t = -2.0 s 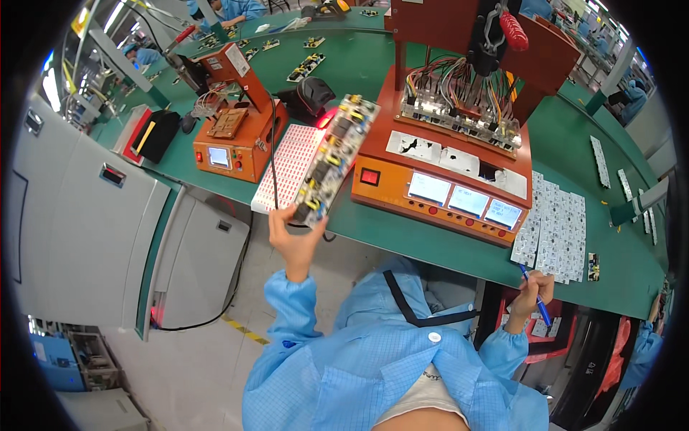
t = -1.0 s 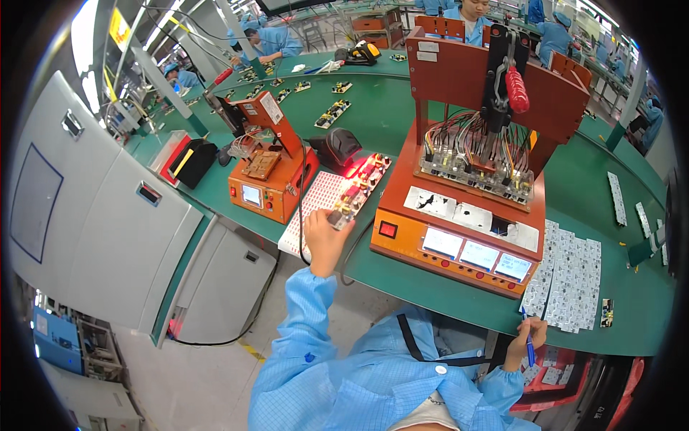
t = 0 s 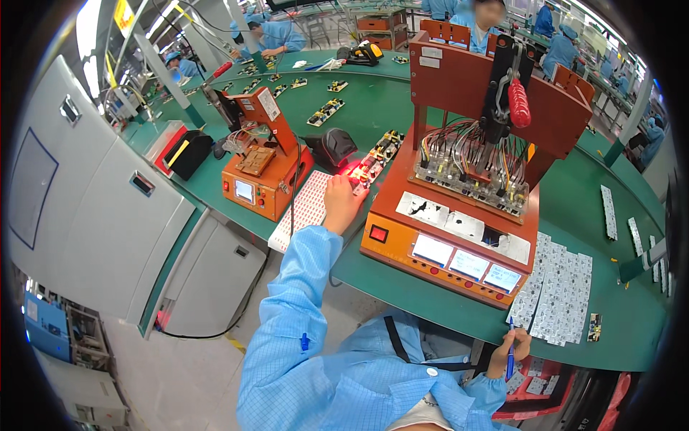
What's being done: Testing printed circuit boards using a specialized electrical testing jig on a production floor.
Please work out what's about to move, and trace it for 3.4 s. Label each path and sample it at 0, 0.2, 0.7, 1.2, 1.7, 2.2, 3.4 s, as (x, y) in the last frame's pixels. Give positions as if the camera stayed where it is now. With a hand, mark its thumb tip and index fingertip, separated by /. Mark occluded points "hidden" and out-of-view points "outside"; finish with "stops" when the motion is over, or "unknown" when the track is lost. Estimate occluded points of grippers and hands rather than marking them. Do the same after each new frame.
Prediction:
long circuit board with yellow components: (374, 162) (373, 160) (404, 121) (453, 120) hidden hidden hidden
blue marker pen: (510, 351) (510, 350) (503, 357) (500, 353) (531, 317) (520, 289) (518, 292)
left hand: (365, 191)/(349, 180) (365, 189)/(349, 178) (387, 123)/(375, 112) outside (532, 90)/(516, 106) (526, 71)/(514, 105) (500, 50)/(507, 93)
right hand: (514, 330)/(513, 338) (513, 328)/(512, 337) (508, 334)/(507, 342) (507, 333)/(507, 339) (538, 297)/(530, 286) (524, 262)/(519, 255) (521, 266)/(518, 258)

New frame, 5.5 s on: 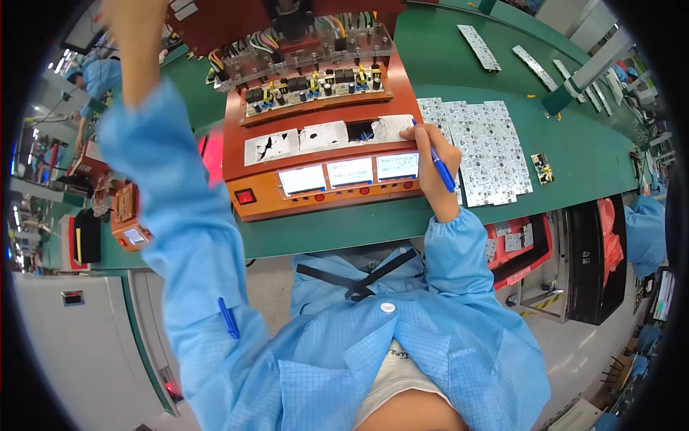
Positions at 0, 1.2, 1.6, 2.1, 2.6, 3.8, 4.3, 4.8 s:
long circuit board with yellow components: (479, 47) hidden (465, 39) (479, 74) (369, 196) (313, 88) (315, 97) (315, 97)
blue marker pen: (435, 158) (433, 246) (472, 63) (544, 111) (497, 201) (412, 105) (405, 82) (378, 13)
left hand: outside (295, 256)/(278, 249) (263, 267)/(243, 267) (281, 222)/(275, 210) (340, 194)/(356, 179) (254, 123)/(241, 111) (233, 167)/(216, 150) (237, 228)/(226, 218)
right hand: (417, 128)/(408, 133) (424, 224)/(426, 217) (472, 54)/(481, 52) (511, 97)/(497, 95) (468, 231)/(467, 208) (385, 98)/(401, 93) unknown

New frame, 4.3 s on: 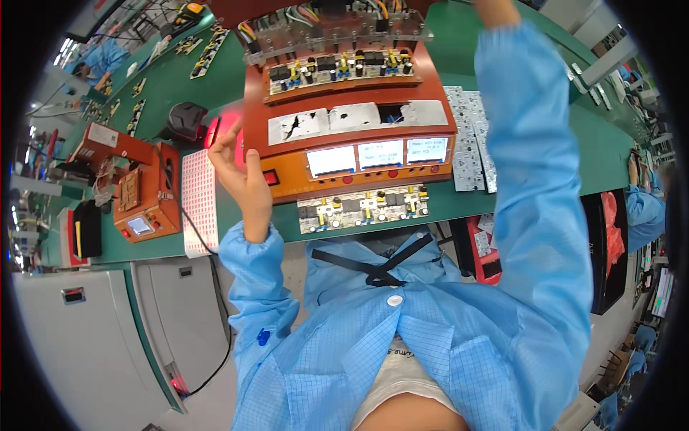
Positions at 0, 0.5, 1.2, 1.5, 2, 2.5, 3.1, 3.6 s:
long circuit board with yellow components: (363, 208) (363, 208) (363, 208) (363, 208) (363, 208) (358, 212) (366, 224) (225, 183)
blue marker pen: (441, 66) outside (325, 206) (331, 201) (374, 208) (420, 192) (471, 195) (473, 221)
left hand: (253, 149)/(234, 131) (254, 214)/(243, 204) (307, 240)/(305, 241) (308, 240)/(306, 240) (310, 240)/(306, 239) (315, 237)/(302, 215) (307, 257)/(301, 237) (245, 237)/(217, 248)

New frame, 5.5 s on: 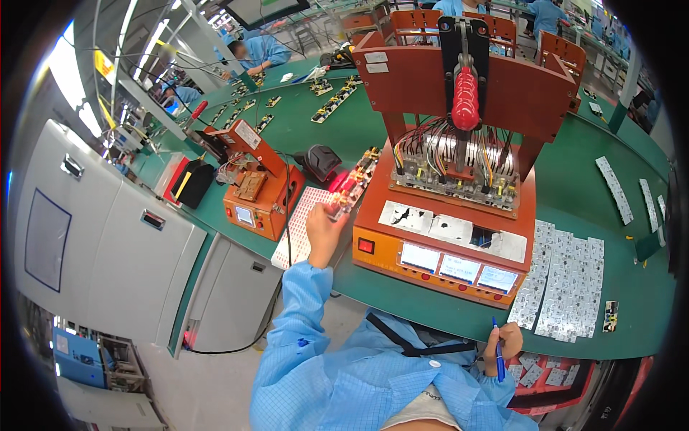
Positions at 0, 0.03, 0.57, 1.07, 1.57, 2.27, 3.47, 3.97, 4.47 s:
long circuit board with yellow components: (353, 183) (352, 181) (357, 174) (368, 113) hidden hidden (363, 110) stops
blue marker pen: (498, 351) (498, 351) (498, 349) (499, 352) (519, 345) (541, 252) (543, 253) (543, 252) (531, 247)
left hand: (344, 217)/(328, 212) (345, 213)/(330, 209) (354, 205)/(337, 202) (352, 83)/(351, 82) (498, 92)/(497, 82) (486, 77)/(466, 94) (495, 117)/(490, 106) (491, 139)/(492, 82) outside
right hand: (496, 327)/(499, 337) (496, 327)/(499, 337) (495, 328)/(497, 336) (498, 327)/(500, 336) (517, 317)/(519, 324) (533, 225)/(527, 239) (536, 228)/(529, 241) (534, 226)/(528, 241) (520, 221)/(516, 238)

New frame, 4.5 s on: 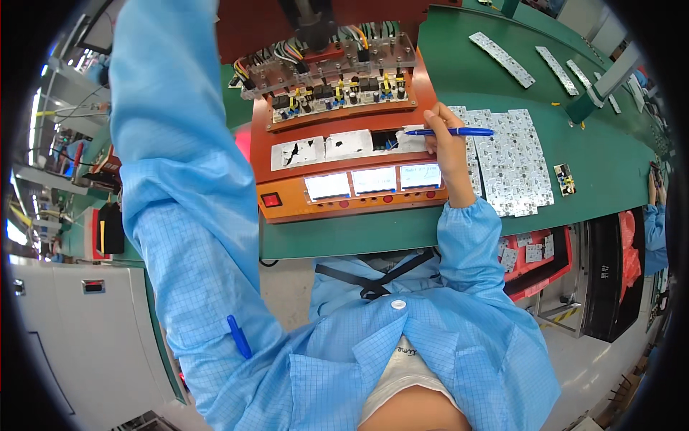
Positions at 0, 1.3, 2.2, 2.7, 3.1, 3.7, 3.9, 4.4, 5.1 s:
long circuit board with yellow components: (502, 59) (502, 59) (494, 63) (405, 219) (354, 173) (344, 144) (334, 135) (344, 90) (341, 104)
blue marker pen: (450, 131) (434, 262) (504, 243) (548, 228) (495, 157) (459, 173) (447, 162) (432, 111) (416, 77)
left hand: outside (311, 256)/(296, 250) (304, 229)/(299, 220) (428, 230)/(449, 233) (353, 173)/(351, 150) (321, 176)/(292, 153) (297, 168)/(268, 141) (297, 122)/(284, 113) (274, 209)/(257, 201)
right hand: (427, 109)/(430, 128) (430, 246)/(435, 238) (514, 70)/(509, 75) (524, 253)/(529, 230) (464, 142)/(481, 148) (434, 153)/(447, 150) (418, 151)/(422, 118) (413, 113)/(429, 103) unknown

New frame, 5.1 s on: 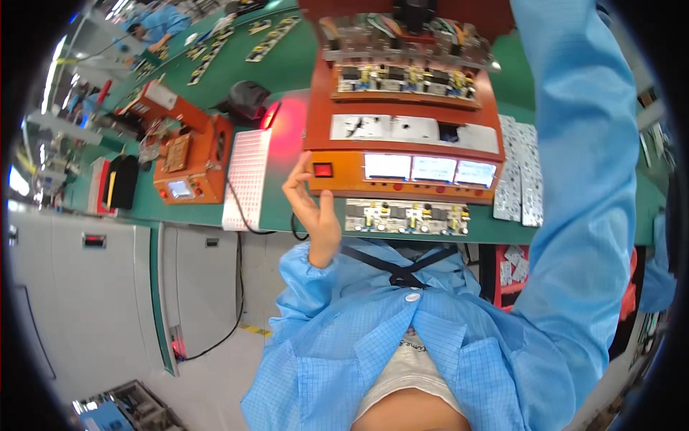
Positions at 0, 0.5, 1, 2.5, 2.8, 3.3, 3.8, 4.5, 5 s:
long circuit board with yellow components: (407, 218) (407, 218) (407, 218) (407, 218) (403, 223) (401, 231) (282, 169) (280, 164) (284, 163)
blue marker pen: (502, 90) (520, 39) (381, 202) (465, 208) (463, 223) (517, 221) (513, 248) stops
left hand: (325, 188)/(309, 176) (323, 231)/(312, 221) (337, 247)/(335, 242) (353, 234)/(350, 216) (363, 241)/(358, 209) (344, 257)/(342, 240) (287, 224)/(260, 224) (287, 214)/(260, 213) (285, 206)/(262, 207)

